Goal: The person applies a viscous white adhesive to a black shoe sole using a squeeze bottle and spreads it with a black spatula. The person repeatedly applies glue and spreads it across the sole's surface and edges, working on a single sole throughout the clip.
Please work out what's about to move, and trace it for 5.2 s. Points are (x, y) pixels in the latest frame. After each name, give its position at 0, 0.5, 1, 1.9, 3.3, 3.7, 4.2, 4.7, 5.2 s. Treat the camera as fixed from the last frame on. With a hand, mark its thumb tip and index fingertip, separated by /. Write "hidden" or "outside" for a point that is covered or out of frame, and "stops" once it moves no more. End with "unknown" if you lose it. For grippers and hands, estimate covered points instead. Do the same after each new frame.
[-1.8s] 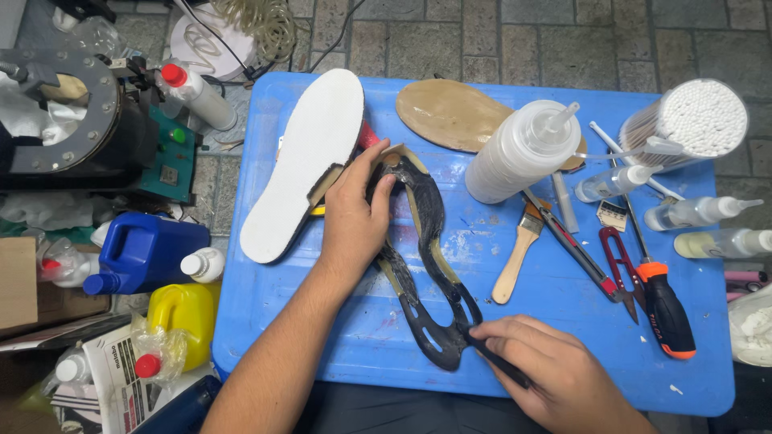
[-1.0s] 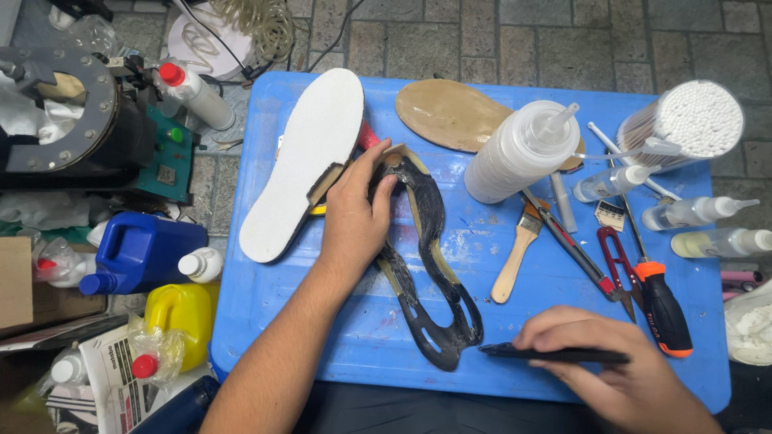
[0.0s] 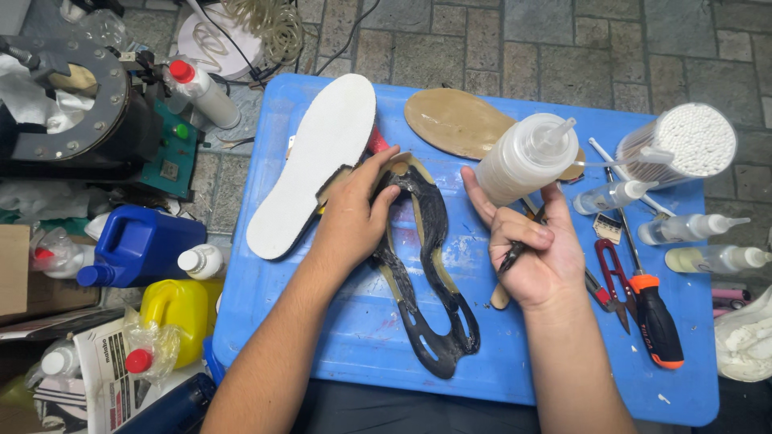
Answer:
large white glue squeeze bottle: (527, 159) (541, 211) (564, 285) (553, 292) (532, 162) stops
black spatula-like glue brush: (521, 244) (551, 277) (597, 321) (585, 326) (516, 241) (508, 307) (507, 347) (496, 326) (504, 342)
right hand: (551, 170)/(484, 163) (593, 204)/(543, 205) (552, 314)/(578, 265) (533, 322)/(572, 266) (564, 171)/(481, 192) (538, 277)/(490, 281) (500, 360)/(491, 340) (491, 340)/(482, 320) (499, 353)/(491, 336)

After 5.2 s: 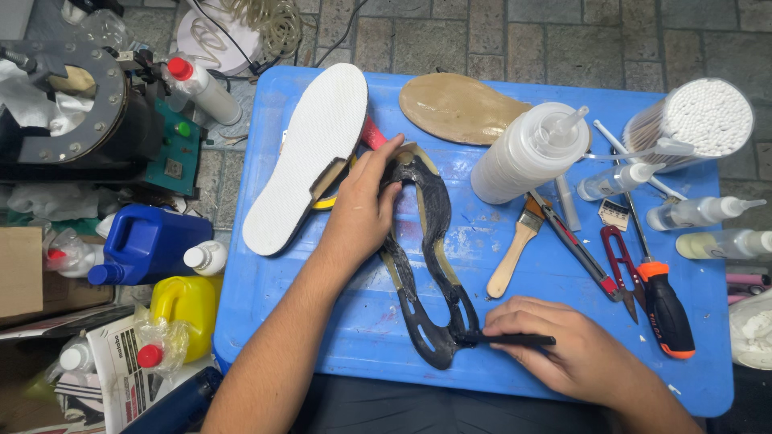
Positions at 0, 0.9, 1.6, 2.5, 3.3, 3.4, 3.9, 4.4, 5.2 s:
black cut-out shoe sole: (421, 254) (423, 255) (420, 255) (350, 312) (401, 305) (401, 305) (403, 301) (399, 293) (399, 291)
large white glue squeeze bottle: (528, 153) (528, 153) (528, 153) (528, 153) (528, 153) (528, 153) (534, 168) (535, 131) (519, 132)
black spatula-like glue brush: (507, 339) (506, 382) (519, 383) (613, 325) (542, 277) (538, 270) (517, 234) (571, 174) (550, 175)
left hand: (401, 189)/(401, 135) (401, 186)/(401, 134) (398, 188)/(398, 131) (220, 289)/(198, 244) (356, 371)/(334, 347) (350, 334)/(333, 315) (413, 242)/(377, 197) (411, 265)/(384, 189) (411, 270)/(387, 183)
right hand: (501, 350)/(493, 333) (503, 394)/(481, 363) (516, 397)/(500, 370) (618, 327)/(608, 318) (586, 208)/(509, 222) (599, 202)/(495, 211) (564, 169)/(486, 172) (538, 142)/(537, 135) (497, 160)/(547, 125)

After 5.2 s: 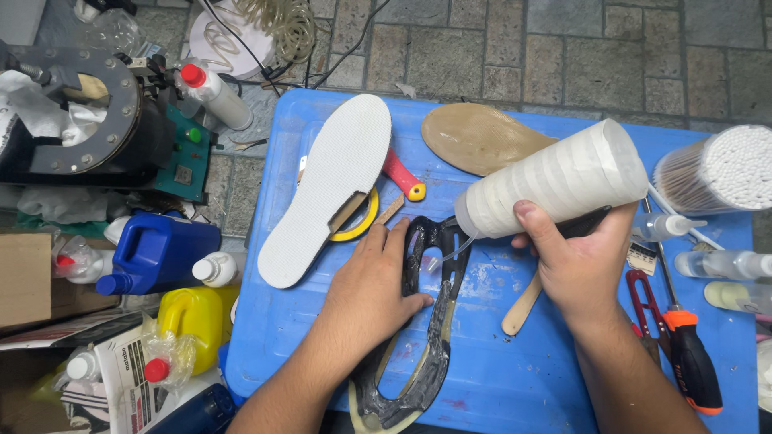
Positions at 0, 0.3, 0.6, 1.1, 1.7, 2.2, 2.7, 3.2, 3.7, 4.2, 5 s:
black cut-out shoe sole: (413, 325) (411, 322) (411, 323) (411, 323) (411, 325) (411, 326) (411, 329) (410, 332) (409, 336) (410, 347) (409, 348)
large white glue squeeze bottle: (550, 182) (563, 182) (568, 186) (555, 199) (538, 220) (533, 240) (510, 292) (552, 263) (551, 198) (561, 188) (561, 188)
black spatula-like glue brush: (579, 225) (587, 229) (594, 231) (585, 238) (572, 247) (569, 270) (550, 315) (557, 329) (537, 270) (575, 297) (538, 261)
left hand: (427, 308)/(405, 215) (428, 305)/(405, 214) (428, 305)/(405, 212) (428, 306)/(405, 213) (427, 308)/(404, 214) (420, 313)/(404, 216) (419, 315)/(403, 218) (420, 318)/(403, 221) (416, 322)/(416, 215) (415, 339)/(433, 240) (413, 345)/(437, 244)
right hand: (524, 205)/(579, 171) (530, 207)/(591, 171) (535, 210)/(597, 170) (527, 221)/(583, 173) (515, 239)/(556, 187) (509, 261)/(551, 215) (498, 311)/(525, 259) (594, 242)/(536, 247) (575, 198)/(484, 220) (602, 271)/(560, 266) (514, 259)/(521, 261)

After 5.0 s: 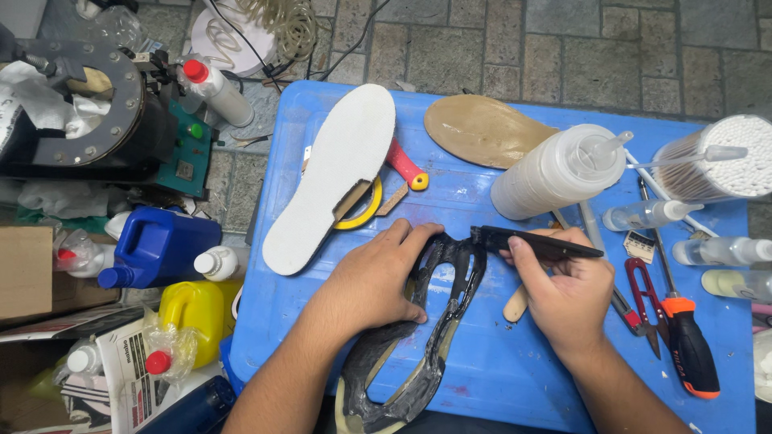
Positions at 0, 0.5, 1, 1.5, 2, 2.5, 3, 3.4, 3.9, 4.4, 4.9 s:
black spatula-like glue brush: (537, 245) (534, 242) (547, 245) (561, 257) (540, 276) (549, 285) (529, 311) (545, 307) (526, 307) (502, 332) (503, 321)
left hand: (416, 328)/(439, 230) (418, 327)/(441, 228) (420, 326)/(442, 227) (420, 324)/(442, 226) (421, 326)/(443, 225) (420, 324)/(444, 221) (422, 321)/(438, 224) (424, 313)/(424, 194) (411, 332)/(439, 212) (413, 334)/(441, 216) (410, 325)/(442, 216)
right hand: (513, 243)/(520, 245) (515, 241)/(522, 243) (534, 245)/(544, 241) (539, 254)/(547, 252) (517, 274)/(525, 266) (525, 283)/(530, 279) (505, 309)/(511, 306) (516, 302)/(520, 302) (499, 308)/(503, 304) (484, 328)/(486, 322) (478, 327)/(482, 322)

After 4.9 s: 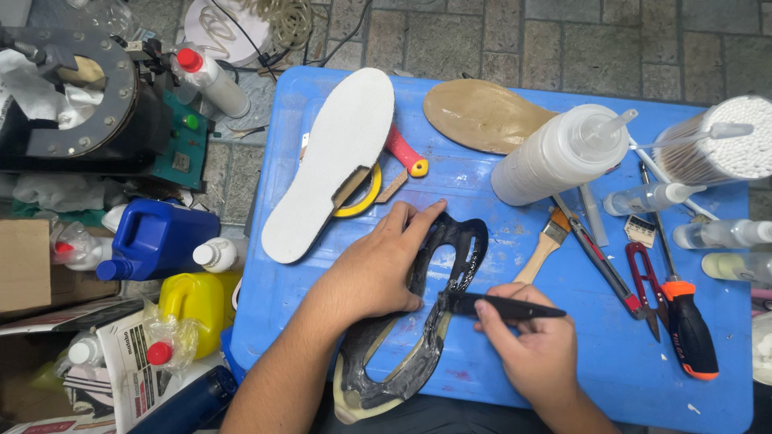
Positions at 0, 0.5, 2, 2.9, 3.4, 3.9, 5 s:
large white glue squeeze bottle: (558, 156) (558, 156) (542, 180) (566, 182) (568, 195) (579, 208) (575, 151)
black spatula-like glue brush: (504, 307) (526, 252) (558, 233) (580, 226) (582, 238) (601, 254) (548, 274)
left hand: (411, 312)/(443, 202) (417, 312)/(432, 205) (428, 319)/(439, 207) (428, 314)/(436, 203) unknown
right hand: (480, 314)/(484, 309) (502, 255)/(519, 253) (585, 167)/(541, 164) (535, 202)/(574, 177) (536, 214)/(579, 187) (589, 212)/(570, 207) (591, 213)/(533, 226)

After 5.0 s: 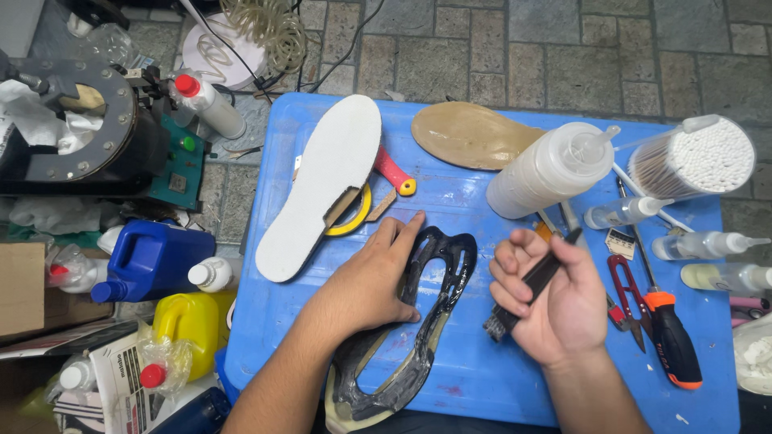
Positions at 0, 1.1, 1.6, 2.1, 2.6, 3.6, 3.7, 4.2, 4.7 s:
black spatula-like glue brush: (531, 286) (495, 255) (506, 236) (496, 271) (507, 245) (483, 229) (479, 232) (490, 228) (487, 231)
left hand: (414, 326)/(422, 212) (414, 324)/(422, 212) (414, 322)/(422, 211) (413, 323)/(421, 213) (413, 323)/(421, 214) (416, 319)/(415, 235) stops
right hand: (570, 227)/(516, 240) (475, 262)/(477, 245) (487, 241)/(488, 229) (477, 273)/(478, 260) (488, 251)/(490, 240) (466, 229)/(465, 222) (465, 232)/(462, 224) (473, 228)/(472, 219) (475, 232)/(474, 226)

